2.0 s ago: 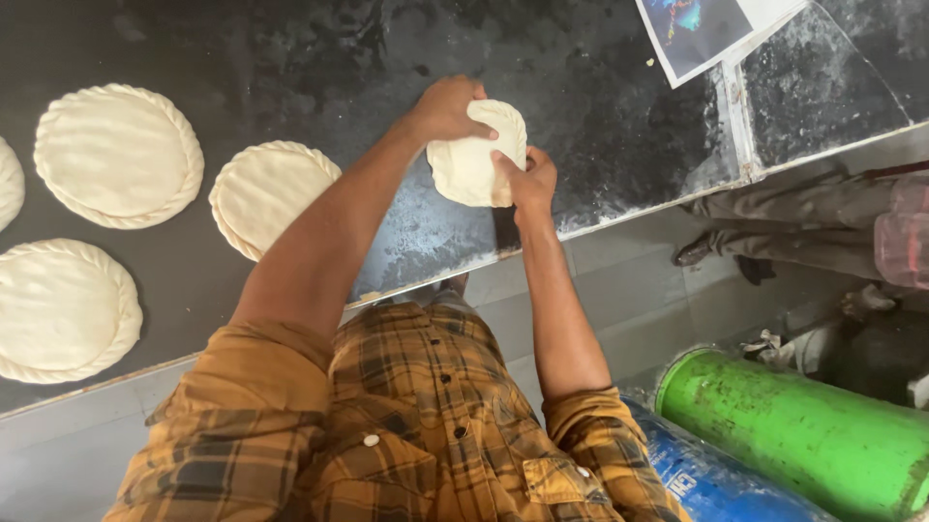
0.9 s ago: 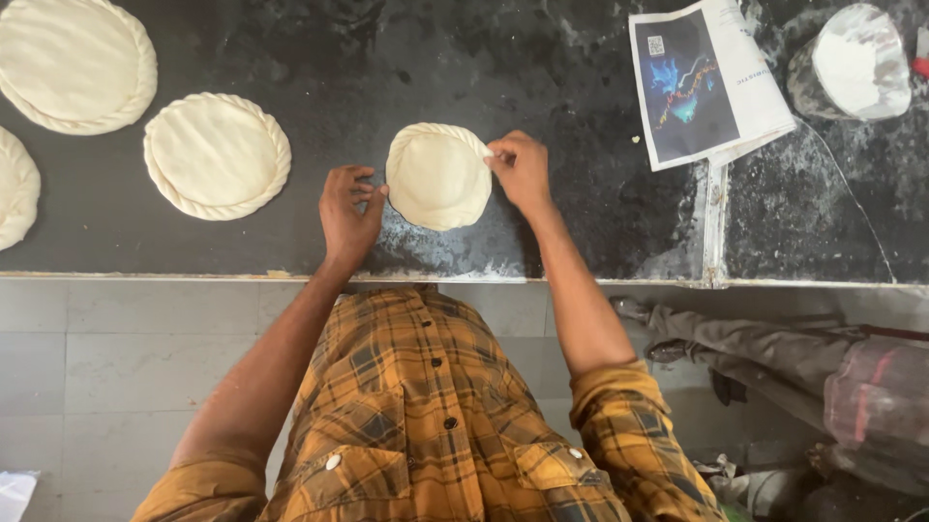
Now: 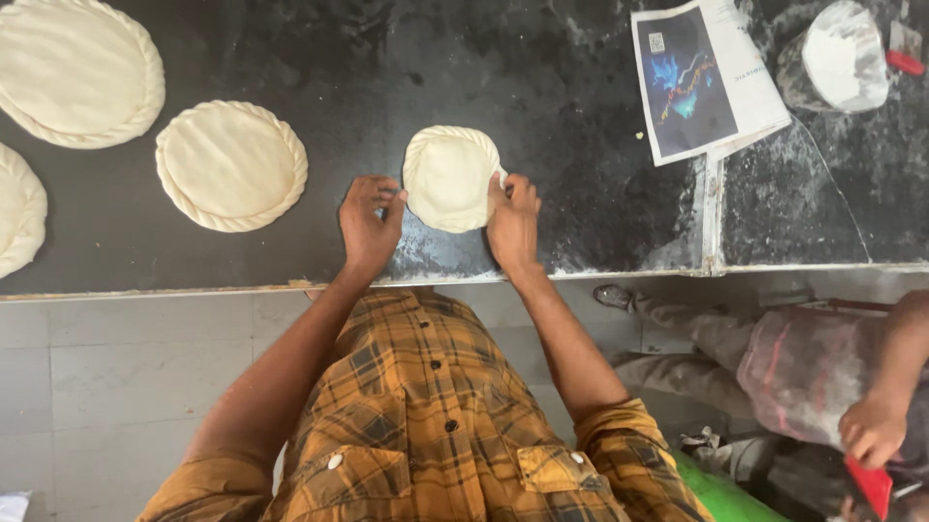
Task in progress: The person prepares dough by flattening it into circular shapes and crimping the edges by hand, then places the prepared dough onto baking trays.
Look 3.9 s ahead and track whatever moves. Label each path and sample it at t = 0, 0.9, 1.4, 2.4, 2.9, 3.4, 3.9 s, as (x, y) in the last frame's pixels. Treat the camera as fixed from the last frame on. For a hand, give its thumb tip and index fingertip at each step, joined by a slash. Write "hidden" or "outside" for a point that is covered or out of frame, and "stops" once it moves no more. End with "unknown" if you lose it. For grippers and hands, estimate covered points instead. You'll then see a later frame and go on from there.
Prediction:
left hand: (403, 194)/(394, 186) (404, 196)/(400, 189) (405, 193)/(401, 186) (405, 196)/(392, 166) stops
right hand: (494, 194)/(492, 183) (500, 195)/(508, 178) (493, 212)/(486, 194) (489, 206)/(492, 198) (479, 219)/(493, 210) (468, 228)/(477, 213) (444, 226)/(447, 222)

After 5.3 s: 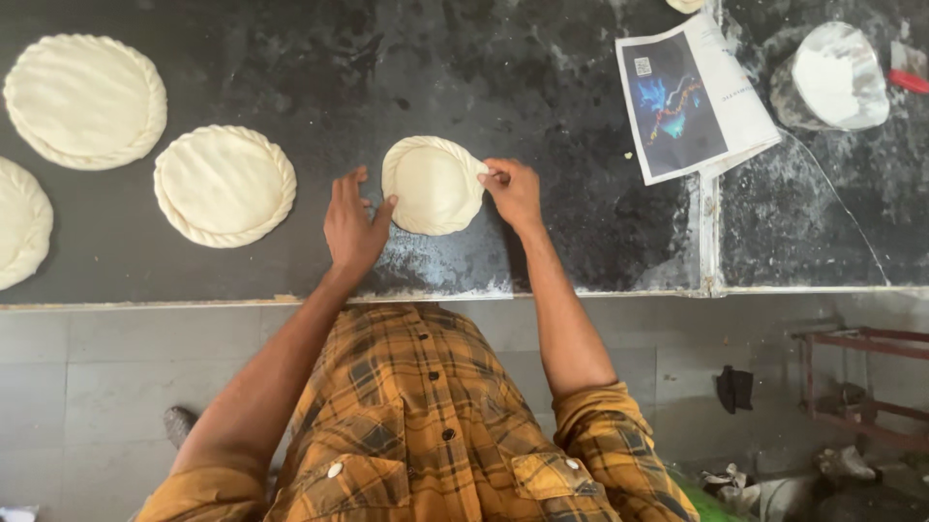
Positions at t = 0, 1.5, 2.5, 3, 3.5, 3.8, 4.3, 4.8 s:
small crimped dough round: (433, 184) (435, 170) (432, 164) (433, 160) (434, 160) (431, 157) (430, 157) (437, 162)
left hand: (394, 201)/(363, 170) (394, 185)/(380, 164) (394, 179)/(382, 159) stops
right hand: (481, 177)/(486, 160) (485, 184)/(490, 174) (474, 216)/(467, 194) (470, 216)/(471, 194) (471, 202)/(479, 196) (461, 217)/(456, 205) (452, 212)/(450, 208) (460, 219)/(468, 220)

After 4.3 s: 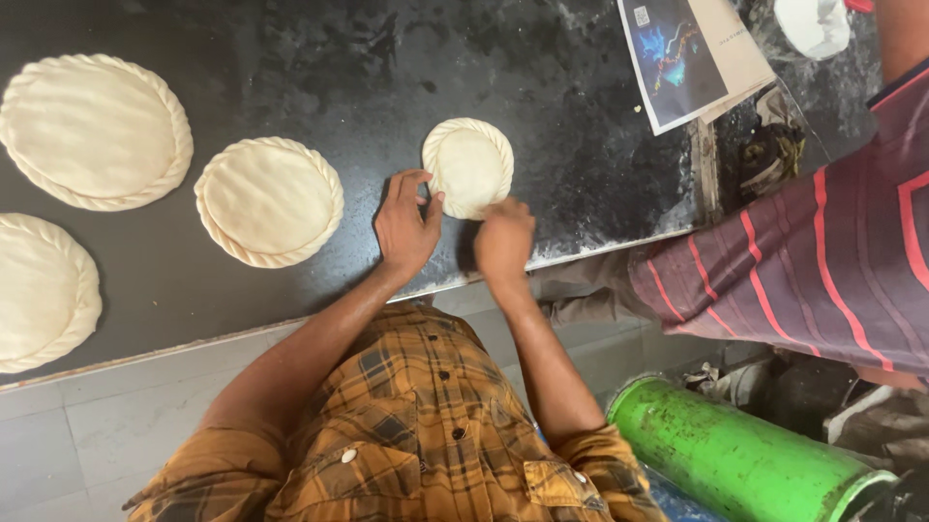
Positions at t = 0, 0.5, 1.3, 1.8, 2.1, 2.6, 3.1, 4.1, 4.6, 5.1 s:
small crimped dough round: (467, 168) (473, 172) (477, 171) (486, 182) (489, 192) (492, 194) (490, 180) (491, 174) (499, 173) (500, 189)
left hand: (440, 198)/(427, 176) (443, 197)/(432, 178) (447, 197)/(436, 178) (486, 243)/(484, 183) (484, 263)/(486, 197) (440, 218)/(424, 183) (419, 189)/(423, 174) (418, 178)/(432, 176) (429, 179)/(435, 170) (493, 170)/(470, 139)
right hand: (489, 219)/(486, 214) (496, 223)/(501, 223) (520, 213)/(510, 207) (465, 249)/(493, 183) (468, 280)/(496, 192) (452, 250)/(488, 159) (428, 236)/(457, 145) (473, 213)/(508, 144) (444, 205)/(476, 127) (522, 166)/(549, 129)

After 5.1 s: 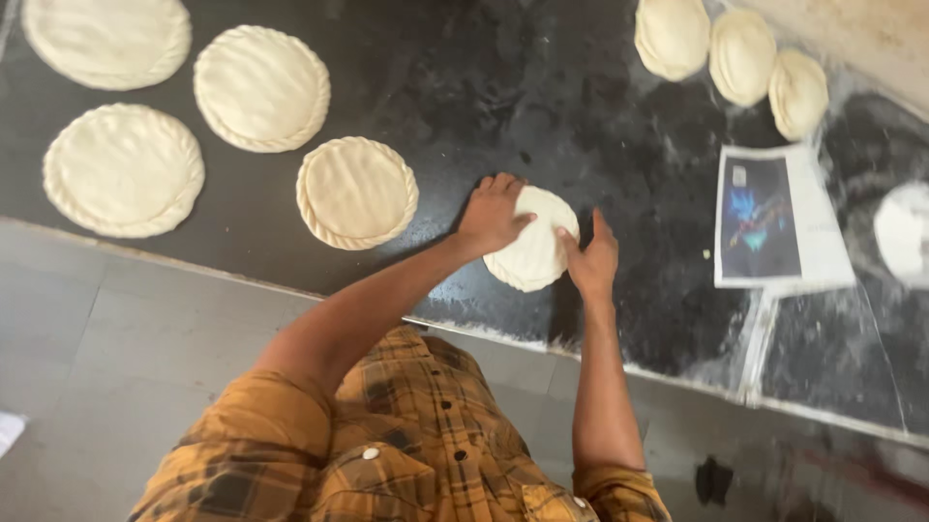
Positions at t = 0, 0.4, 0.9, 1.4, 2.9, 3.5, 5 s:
small crimped dough round: (531, 238) (533, 243) (562, 217) (529, 85) outside outside hidden
left hand: (531, 218)/(523, 183) (539, 221)/(538, 190) (546, 222)/(555, 186) (495, 102)/(485, 82) outside outside (560, 270)/(576, 233)
right hand: (559, 227)/(596, 206) (549, 227)/(563, 224) (573, 224)/(593, 209) (609, 83)/(573, 16) outside outside (581, 321)/(587, 262)

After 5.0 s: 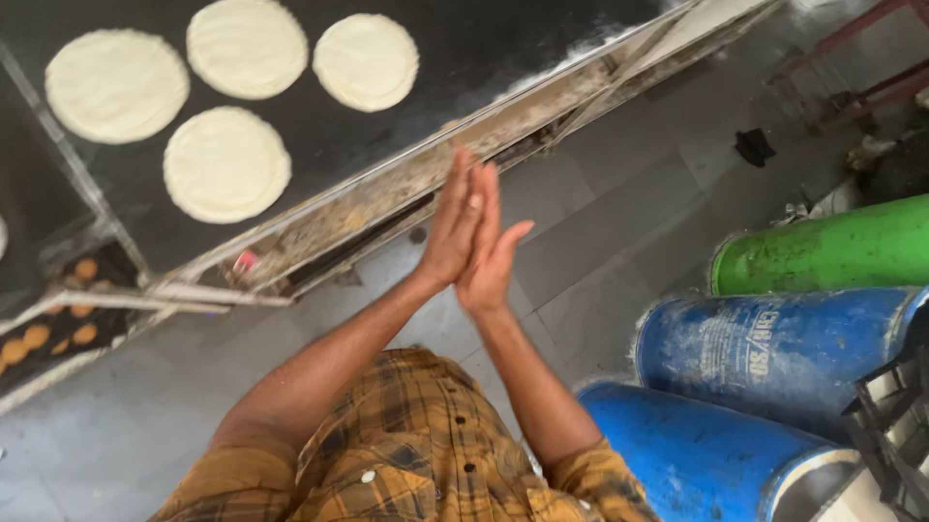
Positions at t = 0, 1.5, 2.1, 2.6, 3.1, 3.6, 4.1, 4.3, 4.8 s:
plain-edged dough round: hidden outside outside outside (481, 42) (499, 80) (517, 107) (521, 114) (527, 106)
left hand: (474, 202)/(461, 153) outside outside outside (458, 89)/(419, 72) (504, 101)/(458, 78) (528, 136)/(484, 97) (534, 151)/(485, 111) (553, 174)/(517, 141)
right hand: (532, 225)/(491, 168) outside outside outside (532, 43)/(534, 20) (524, 88)/(507, 44) (553, 149)/(533, 88) (564, 178)/(540, 113) (570, 206)/(539, 143)

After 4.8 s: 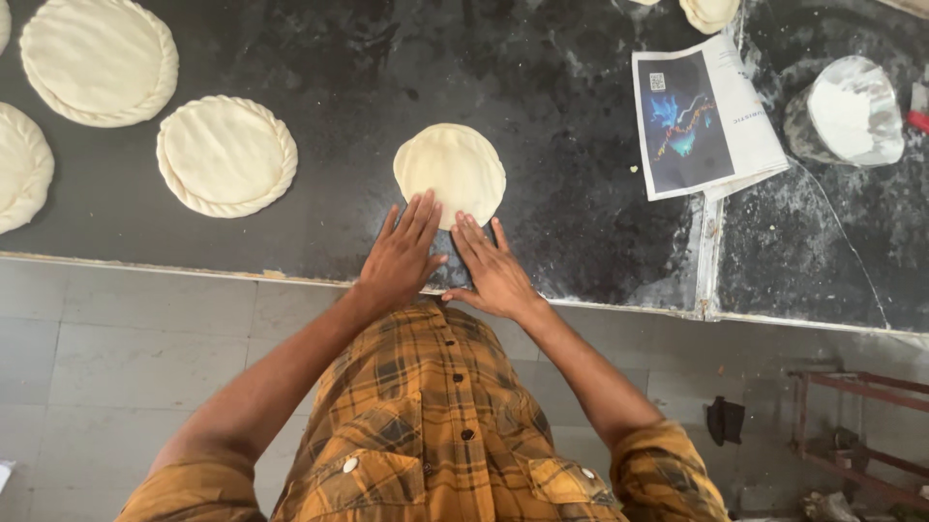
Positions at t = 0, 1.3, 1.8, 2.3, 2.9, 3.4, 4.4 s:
plain-edged dough round: (450, 175) (473, 151) (447, 161) (460, 154) (477, 166) stops
left hand: (448, 259)/(437, 204) (494, 252)/(500, 200) (498, 161)/(503, 158) (502, 138)/(508, 126) (442, 188)/(447, 162) stops
right hand: (441, 300)/(456, 221) (528, 165)/(537, 154) (494, 179)/(502, 172) (509, 191)/(510, 183) (513, 221)/(511, 201) (506, 221)/(508, 204) (501, 216)/(517, 213)

